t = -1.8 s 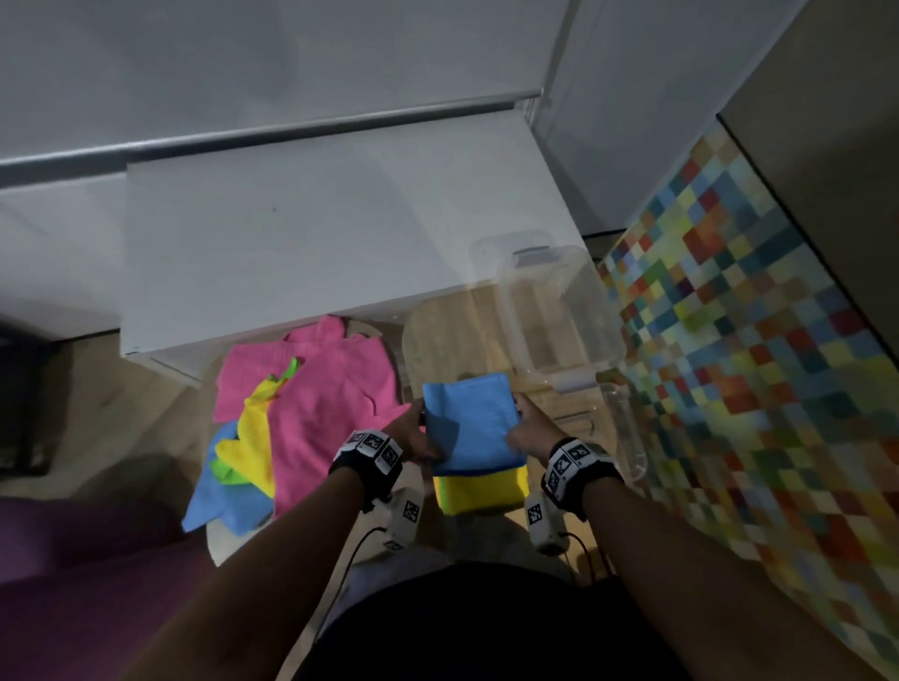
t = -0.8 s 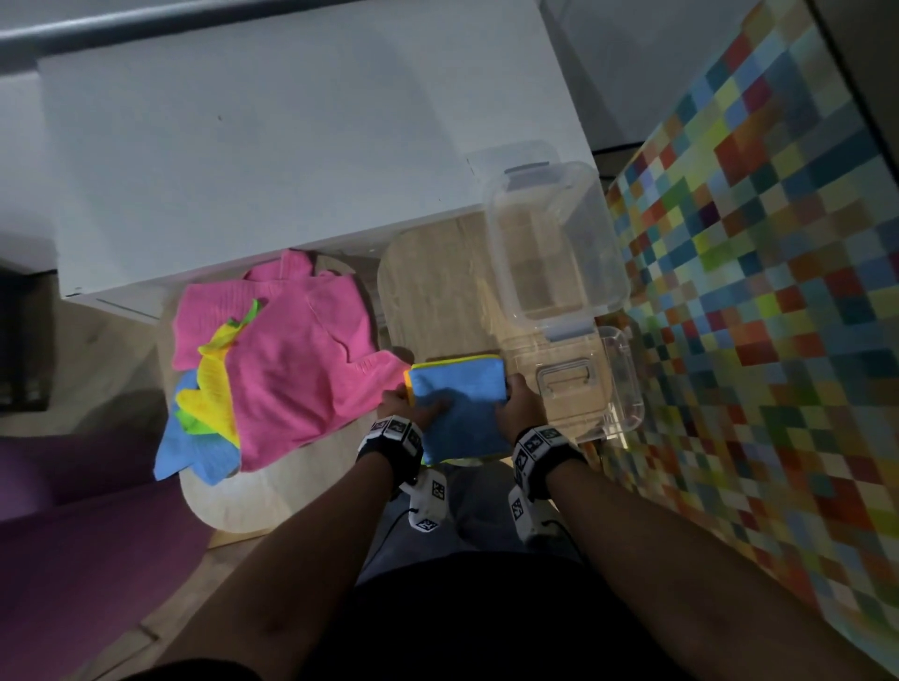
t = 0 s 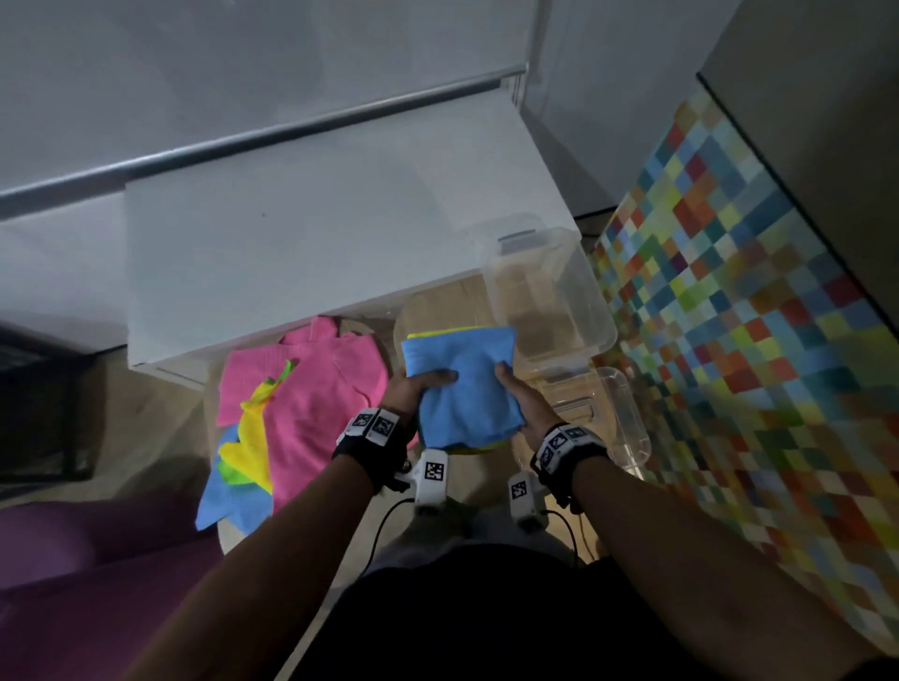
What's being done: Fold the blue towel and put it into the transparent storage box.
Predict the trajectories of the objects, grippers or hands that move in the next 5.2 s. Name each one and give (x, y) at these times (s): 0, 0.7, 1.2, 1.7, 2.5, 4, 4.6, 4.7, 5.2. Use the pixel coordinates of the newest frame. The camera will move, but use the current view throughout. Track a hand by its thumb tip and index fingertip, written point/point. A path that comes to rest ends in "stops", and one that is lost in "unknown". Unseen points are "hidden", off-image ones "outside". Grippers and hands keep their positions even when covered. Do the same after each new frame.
folded blue towel: (464, 386) (515, 303) (552, 281) (547, 297) (545, 313) (551, 308) (546, 313) (543, 317) (544, 309)
yellow towel: (447, 333) (543, 357) (552, 244) (561, 271) (533, 276) (561, 343) (552, 356) (550, 361) (526, 348)
left hand: (463, 381)/(456, 365) (507, 293)/(492, 300) (541, 282)/(527, 277) (535, 317)/(504, 275) (529, 313)/(529, 306) (527, 306)/(520, 290) (529, 323)/(509, 296) (526, 320)/(506, 300) (506, 306)/(495, 281)
right hand: (491, 366)/(477, 371) (530, 284)/(526, 289) (558, 292)/(587, 253) (554, 287)/(556, 294) (557, 315)/(554, 306) (549, 268)/(538, 258) (557, 325)/(561, 319) (558, 342)/(559, 332) (555, 323)/(539, 299)

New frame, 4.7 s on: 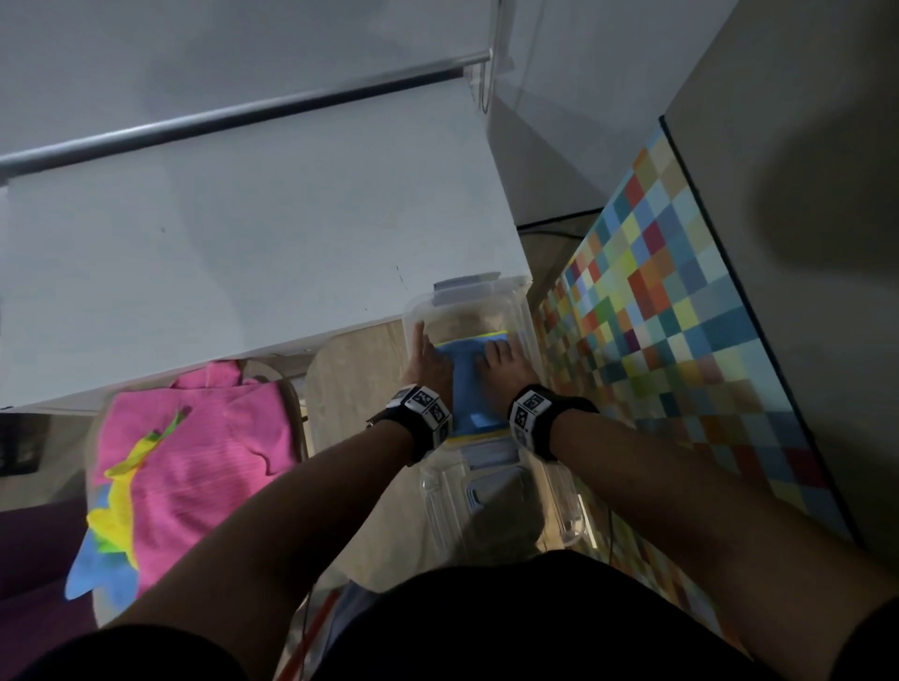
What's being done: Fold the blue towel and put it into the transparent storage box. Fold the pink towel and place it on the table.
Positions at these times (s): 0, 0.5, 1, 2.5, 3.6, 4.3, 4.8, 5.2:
yellow towel: (475, 437) (408, 409) stops
smooth pink towel: (204, 463) (204, 463) (197, 489) (216, 529) (109, 433) (96, 423) (90, 439) (88, 463)
left hand: (451, 387)/(433, 358) (413, 385)/(406, 350) (229, 476)/(212, 451) (140, 555)/(136, 555) (9, 406)/(20, 426) outside outside (56, 401)/(63, 410)
right hand: (493, 407)/(498, 392) (480, 398)/(467, 364) (324, 443)/(321, 417) (307, 531)/(333, 522) (249, 397)/(236, 363) (241, 359)/(246, 346) (207, 353)/(239, 342) (127, 392)/(151, 382)

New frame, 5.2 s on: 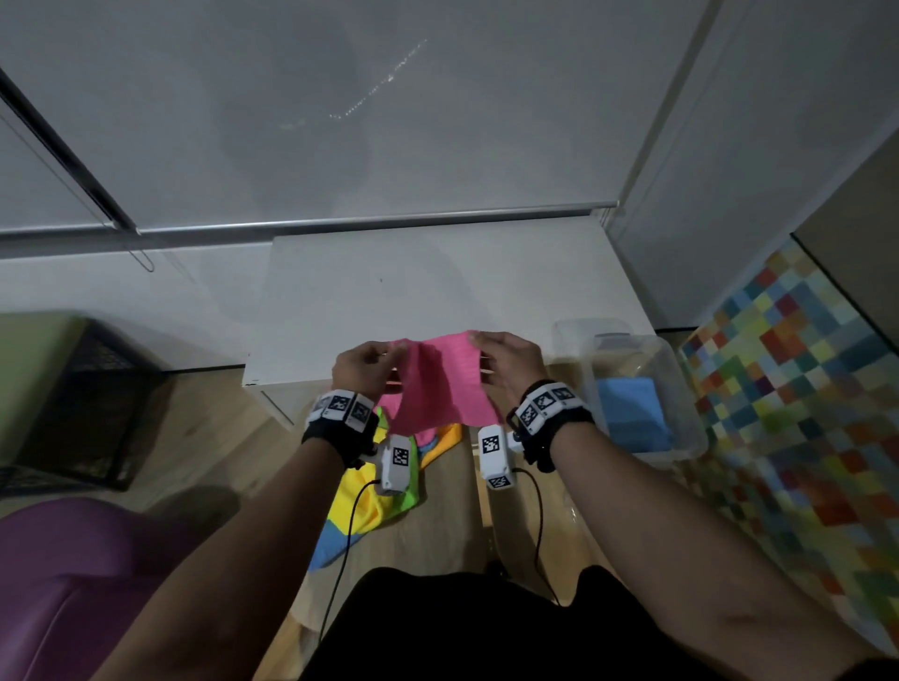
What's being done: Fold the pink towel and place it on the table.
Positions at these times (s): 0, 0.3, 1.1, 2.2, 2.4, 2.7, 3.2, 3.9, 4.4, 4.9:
smooth pink towel: (440, 381) (434, 378) (448, 386) (431, 423) (444, 446) (494, 475) (545, 420) (535, 423) (525, 428) (525, 428)
yellow towel: (358, 503) (358, 503) (358, 503) (358, 503) (358, 503) (358, 503) (358, 503) (358, 503) (373, 435) (337, 433)
left hand: (403, 346)/(399, 355) (433, 345)/(433, 351) (425, 388)/(411, 361) (402, 399)/(399, 406) (410, 427)/(406, 432) (483, 485)/(465, 461) (542, 444)/(504, 423) (515, 461)/(509, 446) (366, 450)/(375, 441) (351, 426)/(344, 426)
right hand: (472, 339)/(475, 340) (448, 341)/(449, 347) (455, 363)/(454, 363) (447, 412)/(457, 409) (462, 435)/(468, 445) (514, 475)/(517, 472) (577, 445)/(585, 392) (547, 478)/(544, 462) (455, 473)/(465, 449) (389, 459)/(392, 437)

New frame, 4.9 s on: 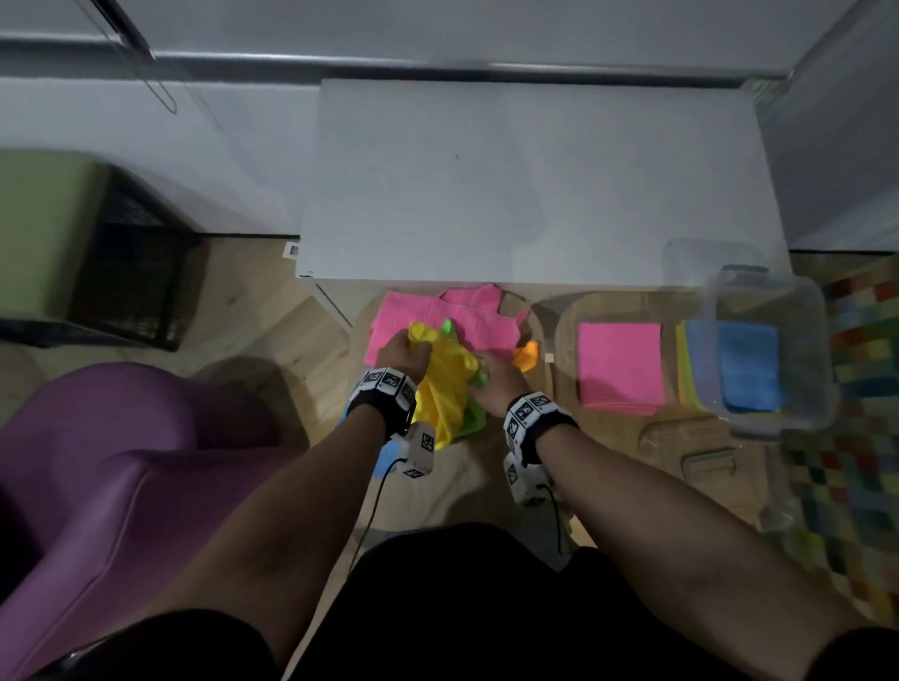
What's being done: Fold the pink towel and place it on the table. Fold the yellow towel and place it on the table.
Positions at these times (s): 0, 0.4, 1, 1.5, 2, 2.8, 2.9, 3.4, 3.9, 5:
yellow towel: (442, 382) (441, 330) (473, 291) (466, 288) (462, 348) (459, 369) (461, 370) (465, 373) (521, 311) (593, 262)
left hand: (424, 343)/(413, 340) (416, 280)/(419, 296) (371, 203)/(390, 207) (341, 241)/(351, 243) (364, 292)/(377, 283) (386, 337)/(378, 359) (394, 334)/(380, 354) (384, 355)/(377, 362) (419, 284)/(411, 311) (473, 204)/(463, 202)
right hand: (466, 386)/(468, 359) (472, 345)/(487, 346) (513, 219)/(539, 243) (544, 274)/(552, 263) (543, 304)/(546, 293) (527, 334)/(531, 356) (518, 327)/(525, 356) (526, 348)/(528, 346) (623, 279)/(615, 301) (729, 214)/(724, 210)

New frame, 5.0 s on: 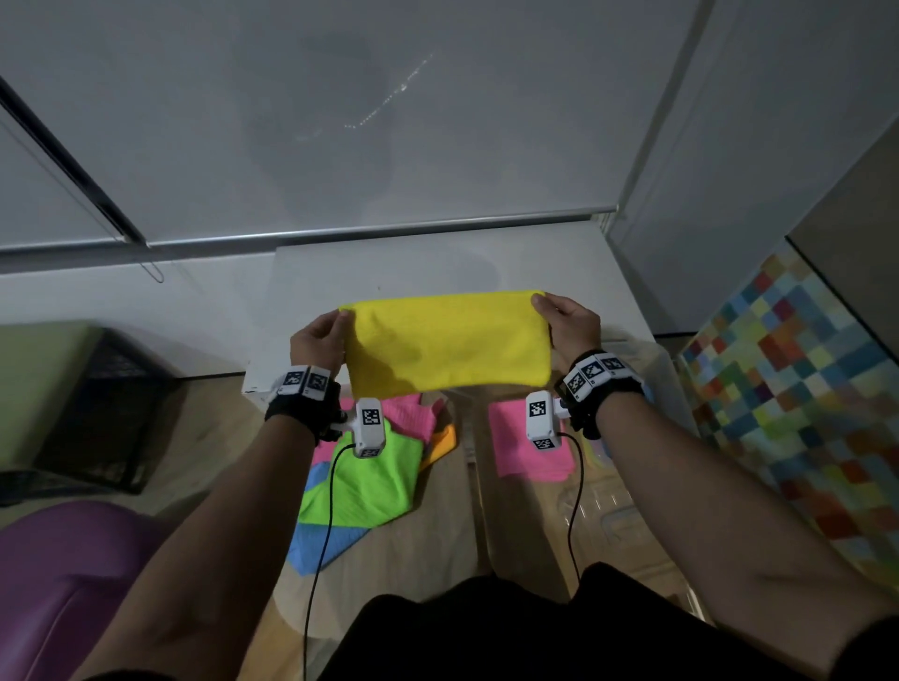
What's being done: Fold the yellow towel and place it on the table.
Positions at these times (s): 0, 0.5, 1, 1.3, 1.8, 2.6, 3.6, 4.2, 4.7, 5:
yellow towel: (447, 343) (454, 365) (455, 375) (454, 380) (462, 370) (477, 387) (531, 423) (530, 435) (525, 434) (526, 444)
left hand: (348, 311)/(347, 312) (430, 339)/(426, 334) (444, 343)/(433, 336) (444, 345)/(442, 337) (426, 368)/(419, 340) (455, 364)/(441, 357) (515, 421)/(493, 421) (509, 435)/(490, 422) (509, 449)/(484, 432) (446, 437)/(445, 432)
right hand: (533, 298)/(537, 296) (464, 338)/(480, 319) (455, 340)/(459, 342) (462, 335)/(461, 342) (469, 353)/(467, 348) (503, 346)/(500, 339) (569, 433)/(569, 405) (558, 461)/(562, 448) (542, 454)/(551, 431) (497, 461)/(500, 442)

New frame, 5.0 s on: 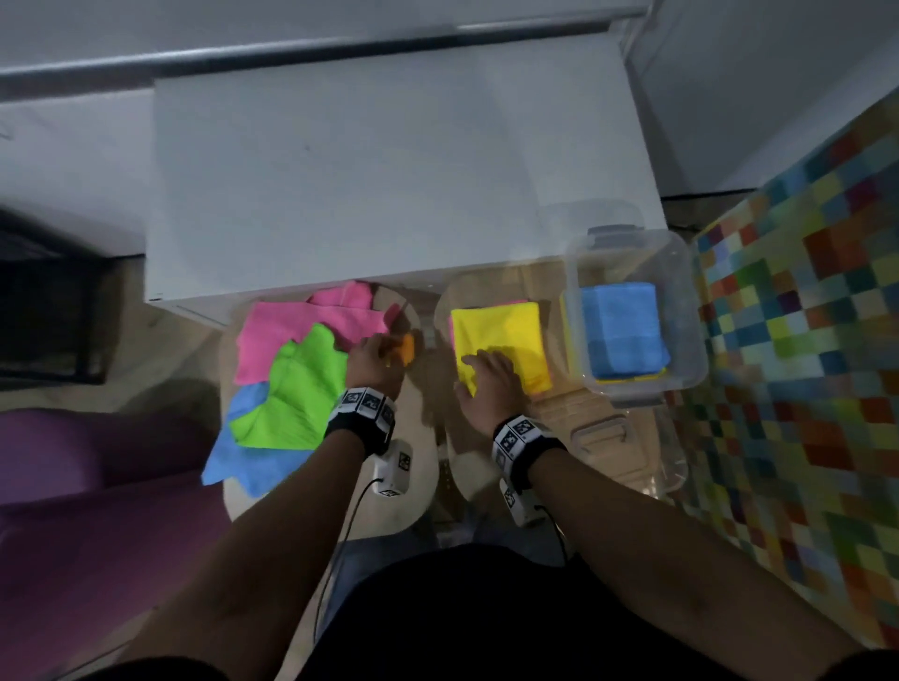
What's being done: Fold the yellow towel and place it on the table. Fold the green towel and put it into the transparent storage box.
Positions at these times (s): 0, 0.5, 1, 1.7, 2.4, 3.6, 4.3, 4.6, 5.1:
green ribbed towel: (295, 393) (313, 390) (304, 389) (273, 313) (351, 314) (389, 340) (357, 310) (359, 308) (345, 293)
left hand: (402, 355)/(402, 348) (289, 416)/(268, 396) (266, 405)/(262, 407) (162, 260)/(208, 288) (337, 343)/(351, 336) (322, 338)/(326, 351) (251, 283)/(246, 316) (268, 305)/(257, 306) (229, 282)/(211, 292)
right hand: (462, 382)/(467, 358) (362, 385)/(365, 357) (353, 369)/(375, 354) (320, 248)/(324, 254) (396, 221)/(377, 232) (456, 233)/(481, 267) (456, 270)/(467, 243) (473, 268)/(473, 243) (468, 249)/(481, 231)

